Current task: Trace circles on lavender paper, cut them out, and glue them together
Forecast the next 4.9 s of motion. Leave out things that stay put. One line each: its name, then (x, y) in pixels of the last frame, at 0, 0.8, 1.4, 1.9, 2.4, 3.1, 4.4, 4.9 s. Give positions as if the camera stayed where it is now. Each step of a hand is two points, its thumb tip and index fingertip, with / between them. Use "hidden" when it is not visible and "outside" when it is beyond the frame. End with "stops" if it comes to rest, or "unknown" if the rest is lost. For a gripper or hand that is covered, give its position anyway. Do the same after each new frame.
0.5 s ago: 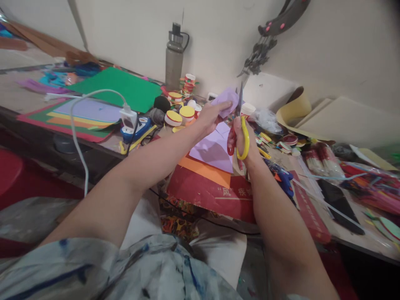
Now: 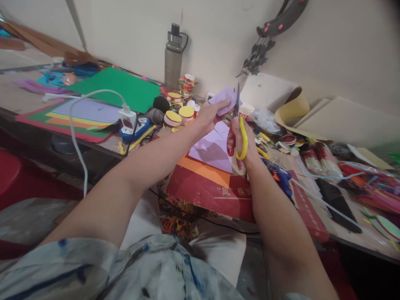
small folded lavender paper: (225, 99) (225, 98) (224, 99) (223, 98) (222, 98) (224, 99) (219, 97) (215, 97)
scissors with yellow and red handles: (238, 123) (238, 123) (238, 124) (238, 124) (237, 124) (238, 124) (230, 125) (227, 124)
left hand: (231, 100)/(227, 100) (231, 100)/(227, 98) (231, 100)/(227, 100) (230, 100)/(225, 98) (229, 99)/(224, 97) (232, 101)/(229, 93) (214, 87)/(221, 99) (218, 85)/(222, 99)
right hand: (232, 113)/(231, 127) (230, 113)/(231, 127) (233, 113)/(231, 128) (232, 113)/(231, 128) (230, 114)/(230, 128) (232, 114)/(231, 128) (223, 115)/(222, 127) (219, 114)/(217, 123)

